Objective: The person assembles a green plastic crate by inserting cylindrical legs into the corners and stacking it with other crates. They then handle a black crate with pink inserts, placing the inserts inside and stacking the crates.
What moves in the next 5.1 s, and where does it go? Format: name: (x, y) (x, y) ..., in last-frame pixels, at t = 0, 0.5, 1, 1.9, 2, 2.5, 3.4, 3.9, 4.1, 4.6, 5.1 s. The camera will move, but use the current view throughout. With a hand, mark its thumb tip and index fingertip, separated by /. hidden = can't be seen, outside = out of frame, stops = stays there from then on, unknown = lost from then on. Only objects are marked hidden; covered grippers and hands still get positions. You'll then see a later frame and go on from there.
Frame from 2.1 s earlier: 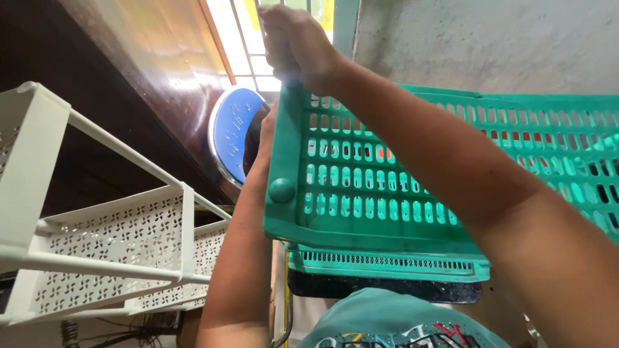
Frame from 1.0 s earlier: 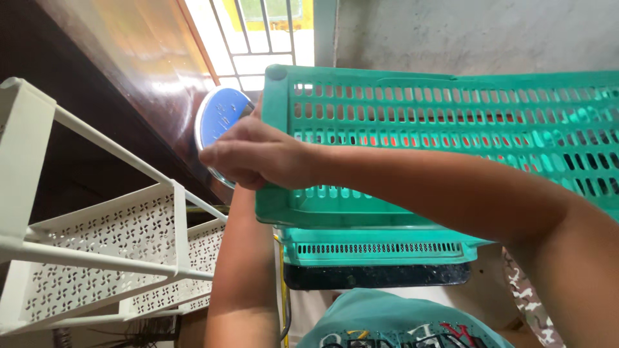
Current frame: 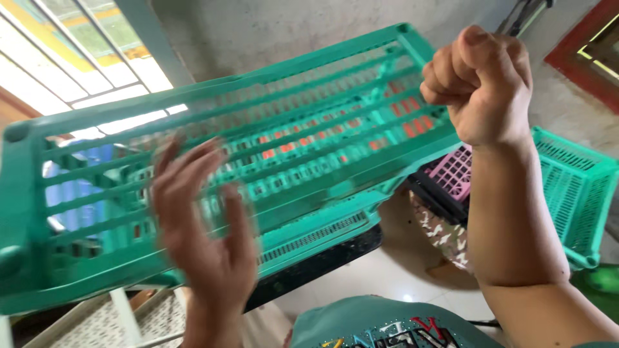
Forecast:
green plastic tiered rack: (242, 169) (268, 160) (271, 154) (248, 168) (246, 167) (242, 162) (248, 166) stops
left hand: (234, 184)/(221, 159) (409, 128)/(385, 100) (409, 123)/(394, 94) (437, 100)/(410, 73) (438, 98)/(410, 70) (416, 98)/(406, 69) (421, 99)/(408, 74) (421, 102)/(409, 73) (419, 103)/(406, 75) (418, 105)/(403, 79) (417, 107)/(404, 78)
right hand: (476, 34)/(487, 92) (496, 31)/(501, 65) (482, 35)/(504, 62) outside/(405, 3) outside (391, 67)/(379, 65) (393, 49)/(388, 46) (395, 46)/(391, 46) (396, 49)/(391, 49) outside outside/(424, 9)

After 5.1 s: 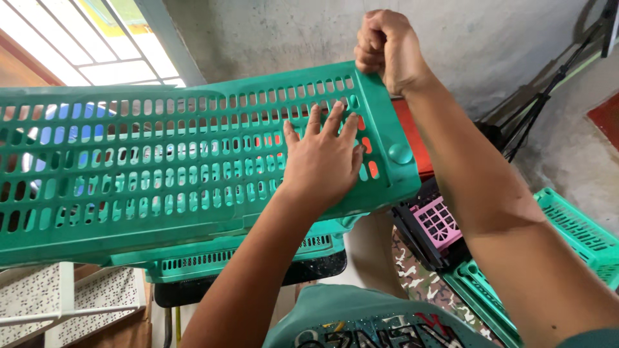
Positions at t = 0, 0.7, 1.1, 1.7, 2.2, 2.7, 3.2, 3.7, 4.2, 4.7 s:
green plastic tiered rack: (203, 169) (209, 170) (209, 170) (220, 148) (216, 152) (210, 162) (178, 179) (175, 174) (166, 169) (182, 173)
left hand: (358, 150)/(351, 116) (213, 181)/(192, 151) outside outside outside outside outside outside (7, 189)/(6, 167) (12, 216)/(9, 193)
right hand: (372, 24)/(387, 45) (459, 136)/(450, 154) (161, 263)/(193, 268) outside outside outside outside outside outside outside

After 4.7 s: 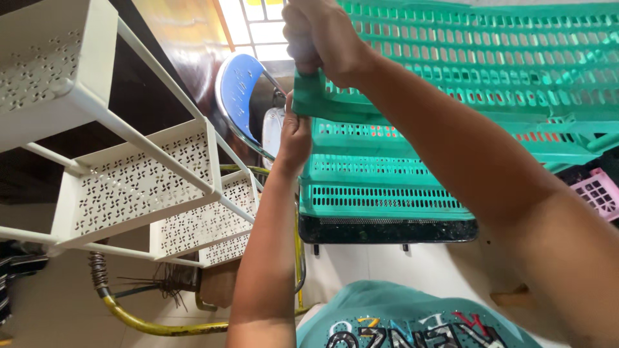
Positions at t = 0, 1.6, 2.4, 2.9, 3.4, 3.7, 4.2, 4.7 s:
green plastic tiered rack: (455, 97) (454, 90) (444, 100) (444, 100) (436, 113) (440, 116) (443, 113) (461, 90)
left hand: (311, 107)/(312, 89) (325, 41)/(321, 30) (266, 139)/(265, 132) (315, 170)/(301, 163) (322, 170)/(306, 158) (327, 165)/(308, 163) (330, 164)/(325, 164) (346, 136)/(341, 136)
right hand: outside/(320, 27) outside outside/(377, 13) (430, 192)/(427, 200) (512, 180)/(537, 193) (522, 175)/(533, 182) (533, 176)/(535, 177) (558, 151)/(563, 152)

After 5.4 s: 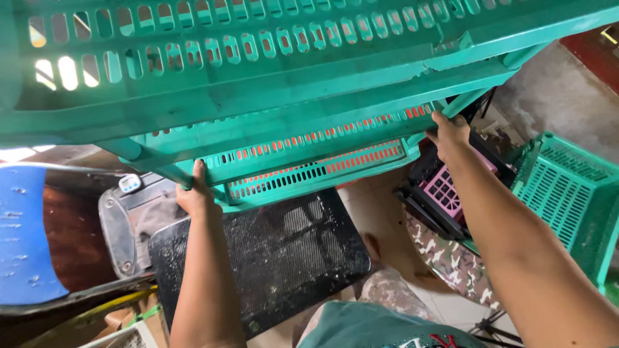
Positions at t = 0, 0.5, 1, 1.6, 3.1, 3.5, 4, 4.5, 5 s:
green plastic tiered rack: (285, 92) (307, 66) (306, 63) (321, 50) (337, 24) (334, 24) (404, 117) stops
left hand: (199, 161)/(197, 169) (229, 135)/(226, 137) (242, 132)/(237, 135) (258, 123)/(257, 121) outside/(225, 10) outside/(219, 8) (212, 5)/(179, 29) (329, 74)/(309, 72) (427, 142)/(412, 140)
right hand: (436, 113)/(440, 114) (436, 83)/(442, 77) (415, 84)/(423, 84) (405, 86)/(402, 91) (373, 10)/(371, 15) (370, 2)/(370, 7) (373, 23)/(369, 28) (456, 92)/(446, 93) (525, 158)/(519, 158)

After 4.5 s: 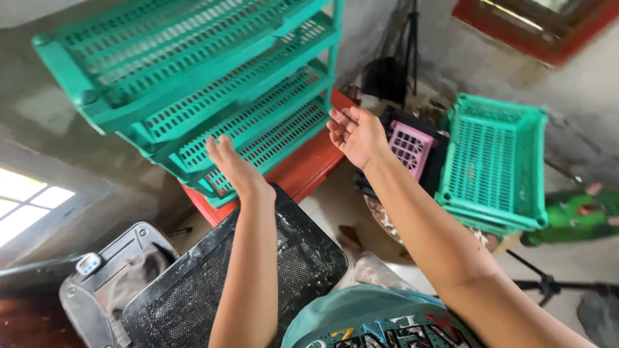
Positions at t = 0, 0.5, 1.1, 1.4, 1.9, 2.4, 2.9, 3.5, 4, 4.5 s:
black plastic crate: (406, 157) (406, 157) (406, 157) (406, 157) (409, 157) (406, 157) (408, 157) (406, 156) (378, 166) (323, 218)
black plastic crate: hidden hidden hidden (397, 194) (383, 198) (383, 200) (382, 198) (383, 204) (362, 229) (316, 281)
pink lattice insert: (408, 152) (408, 152) (408, 152) (408, 152) (408, 152) (412, 156) (414, 155) (414, 154) (390, 166) (332, 219)
left hand: (223, 141)/(211, 137) (340, 166)/(334, 161) (386, 187)/(381, 192) (391, 194)/(388, 199) (393, 191)/(385, 201) (374, 204)/(379, 205) (385, 201)/(379, 205) (384, 207)/(379, 204) (363, 231)/(358, 228) (320, 275)/(315, 272)
right hand: (352, 110)/(345, 113) (433, 150)/(428, 151) (448, 172)/(443, 173) (432, 180)/(428, 182) (421, 188)/(419, 190) (409, 202)/(410, 188) (413, 203)/(409, 187) (416, 206)/(410, 192) (403, 224)/(393, 209) (353, 276)/(340, 260)

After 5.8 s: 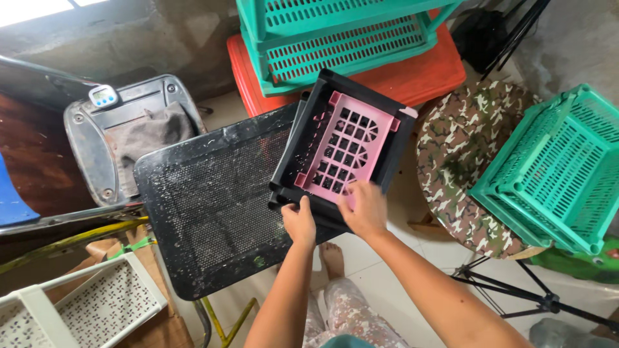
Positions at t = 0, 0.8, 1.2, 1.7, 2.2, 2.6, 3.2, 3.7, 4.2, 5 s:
black plastic crate: (343, 147) (288, 139) (190, 179) (170, 213) (205, 198) (194, 196) (164, 215) (147, 232) stops
pink lattice insert: (348, 148) (293, 136) (205, 174) (188, 206) (219, 194) (220, 189) (205, 204) (171, 218) (116, 233) (75, 243)
left hand: (306, 197)/(293, 205) (275, 205)/(275, 211) (207, 240)/(211, 254) (199, 260)/(199, 265) (228, 249)/(230, 249) (225, 261)/(229, 263) (194, 260)/(166, 260) (129, 251)/(156, 232) (125, 256)/(135, 223) (115, 258)/(110, 238)
right hand: (341, 197)/(353, 187) (333, 174)/(350, 168) (282, 186)/(290, 176) (269, 211)/(273, 207) (260, 217)/(261, 211) (249, 213)/(251, 203) (242, 221)/(250, 212) (231, 236)/(229, 226) (221, 208)/(216, 207) (224, 213)/(224, 211)

